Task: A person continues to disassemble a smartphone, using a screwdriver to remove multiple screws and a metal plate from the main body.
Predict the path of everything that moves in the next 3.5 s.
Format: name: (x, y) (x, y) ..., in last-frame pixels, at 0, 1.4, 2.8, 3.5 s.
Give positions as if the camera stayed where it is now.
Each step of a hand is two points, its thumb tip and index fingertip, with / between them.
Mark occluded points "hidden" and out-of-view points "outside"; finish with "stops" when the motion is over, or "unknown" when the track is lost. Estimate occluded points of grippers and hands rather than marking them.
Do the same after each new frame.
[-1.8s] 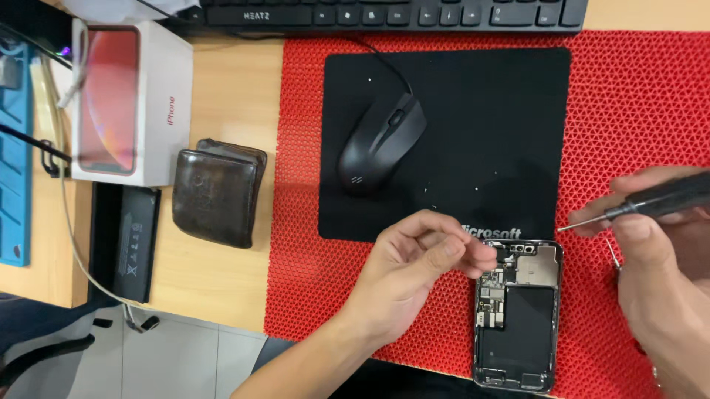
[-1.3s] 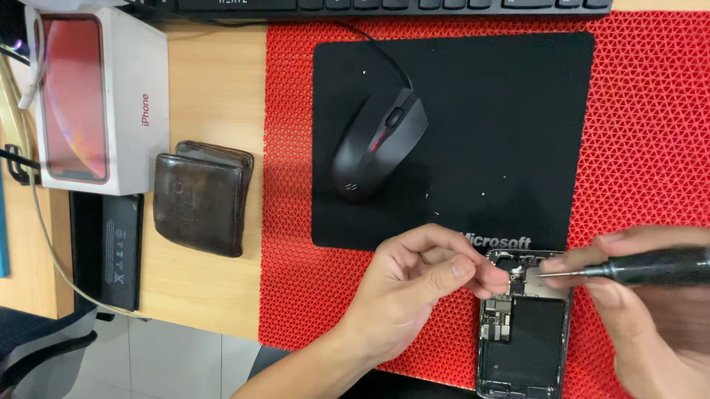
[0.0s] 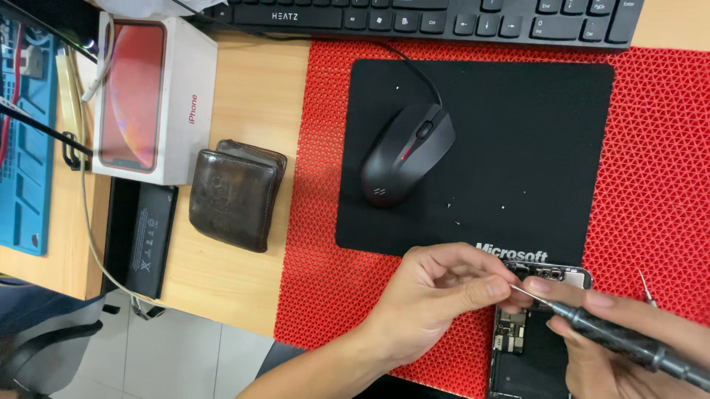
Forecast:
dark precision screwdriver: (621, 338) (698, 311) (595, 324) (582, 319)
left hand: (505, 294)/(511, 284) (381, 243)/(402, 232) (430, 282)/(431, 266) (429, 278)/(433, 267)
right hand: (583, 353)/(542, 306) (679, 321)/(623, 296) (562, 316)/(579, 301) (540, 306)/(559, 288)

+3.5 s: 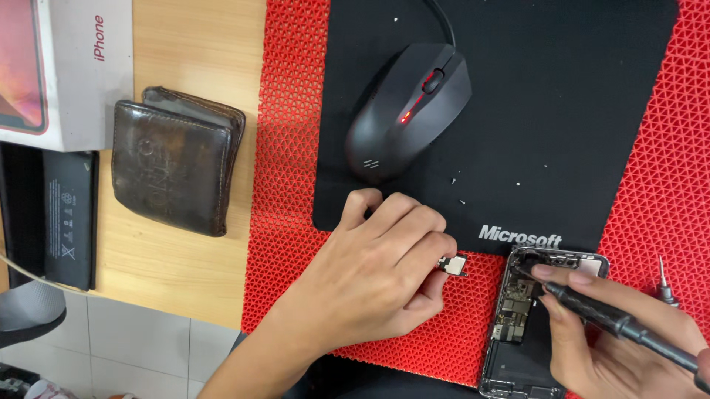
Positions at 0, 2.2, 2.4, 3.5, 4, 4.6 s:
dark precision screwdriver: (605, 317) (591, 298) (594, 297) (570, 309) (635, 256) (699, 204)
small metal plate: (453, 265) hidden (455, 266) (455, 266) (459, 273) (533, 325)
left hand: (434, 272)/(440, 260) (477, 322)/(489, 257) (475, 325)/(489, 257) (477, 325)/(491, 262) (454, 289)/(476, 249) (545, 350)/(544, 322)
right hand: (554, 299)/(579, 281) (657, 330)/(613, 280) (654, 337)/(624, 300) (584, 371)/(586, 338) unknown

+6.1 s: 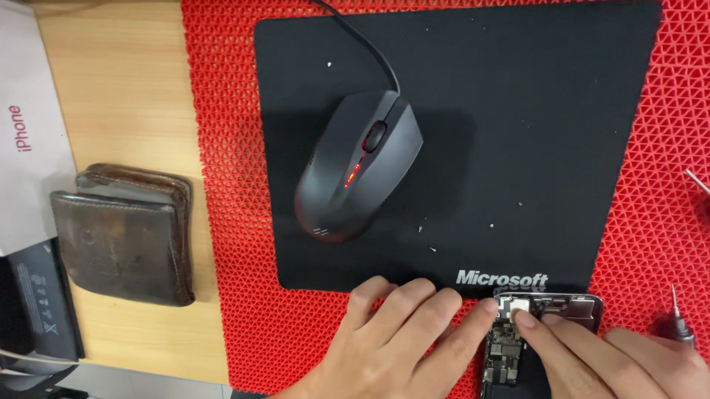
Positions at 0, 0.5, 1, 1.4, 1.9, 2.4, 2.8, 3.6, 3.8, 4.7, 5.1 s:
opened smartphone: (535, 364) (535, 364) (535, 364) (535, 364) (535, 364) (535, 364) (534, 355) (535, 351) (539, 355) (528, 391) outside
small metal plate: (518, 307) (518, 310) (517, 306) (517, 307) (525, 311) (522, 303) (518, 299) (520, 300) (525, 306) (517, 351) (529, 359)
left hand: (473, 331)/(491, 314) (479, 338)/(500, 317) (492, 350)/(506, 323) (491, 360)/(510, 316) (486, 373)/(520, 314) (477, 371)/(514, 311) (488, 377)/(511, 310) (503, 387)/(514, 311) (505, 398)/(489, 309) (521, 363)/(511, 375) (529, 369)/outside
right hand: (545, 339)/(527, 325) (541, 344)/(526, 325) (535, 340)/(525, 318) (596, 332)/(594, 319) (566, 370)/(547, 343) (570, 345)/(567, 337) (541, 367)/(587, 342) (543, 371)/(581, 339) (548, 364)/(590, 335) (555, 387)/(601, 372) (540, 389)/(598, 373)

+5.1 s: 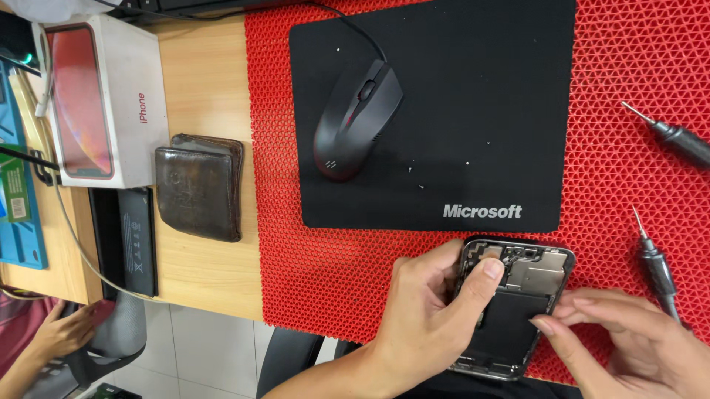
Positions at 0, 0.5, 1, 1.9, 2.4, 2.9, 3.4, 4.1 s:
opened smartphone: (511, 307) (500, 314) (500, 315) (508, 312) (501, 303) (503, 301) (499, 305) (489, 302)
small metal plate: (490, 254) (485, 259) (481, 265) (487, 262) (481, 239) hidden hidden (467, 226)
left hand: (496, 269)/(479, 301) (475, 261)/(455, 306) (475, 271)/(476, 296) (486, 276)/(462, 308) (480, 252)/(488, 224) (495, 238)/(497, 217) (493, 249)/(501, 228) (430, 290)/(439, 272)
right hand: (534, 328)/(581, 303) (514, 306)/(526, 285) (500, 310)/(517, 278) (509, 311)/(523, 281) (680, 276)/outside outside outside outside

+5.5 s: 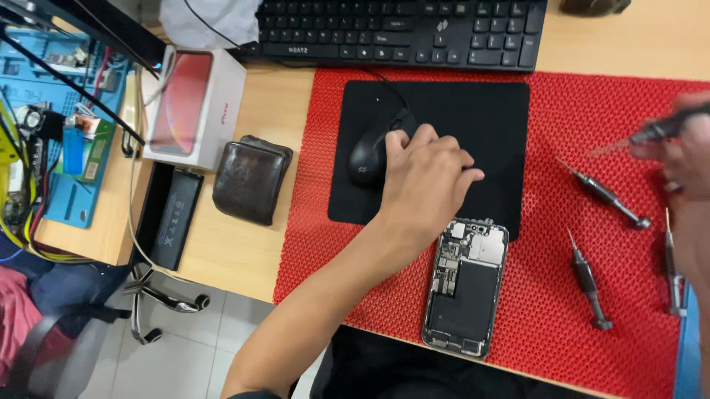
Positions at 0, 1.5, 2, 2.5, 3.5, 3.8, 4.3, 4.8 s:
dark precision screwdriver: (663, 129) (623, 260) (615, 249) (614, 270) (537, 221) (520, 226) (515, 238) (515, 239)
left hand: (481, 179)/(470, 179) (520, 194)/(538, 198) (522, 201)/(539, 201) (523, 201)/(542, 201) (441, 255)/(458, 228) (443, 255)/(455, 225) (442, 257)/(451, 226) (443, 251)/(440, 237)
right hand: (684, 127)/(674, 116) (580, 251)/(574, 228) (561, 250)/(558, 217) (575, 266)/(543, 235) (515, 219)/(505, 218) (486, 234)/(497, 211) (511, 251)/(494, 233) (506, 251)/(493, 230)

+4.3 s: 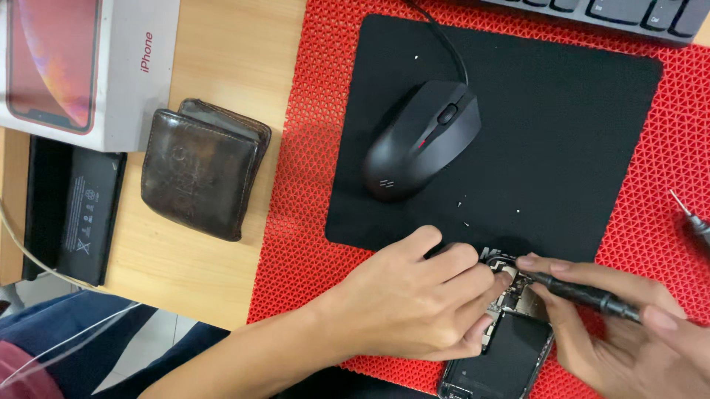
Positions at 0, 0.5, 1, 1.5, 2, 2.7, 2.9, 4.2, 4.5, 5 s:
dark precision screwdriver: (588, 296) (586, 297) (566, 307) (555, 298) (553, 290) (548, 297) (551, 294) (667, 231) (644, 217) outside
small metal plate: (507, 272) (507, 272) hidden hidden hidden hidden hidden (522, 278) stops
left hand: (493, 325)/(507, 277) (495, 317)/(489, 289) (495, 317)/(480, 296) (497, 321)/(494, 288) (498, 322)/(499, 285) (498, 323)/(512, 285) (498, 324)/(511, 285) (562, 221)/(536, 243) (608, 222)/(599, 237) (577, 238)/(586, 240)
right hand: (581, 315)/(555, 280) (572, 312)/(554, 276) (534, 292)/(538, 273) (563, 323)/(567, 314) (589, 309)/(582, 296) (588, 325)/(546, 311) (553, 311)/(554, 303) (612, 255)/outside (607, 242)/(697, 188) (657, 294)/outside

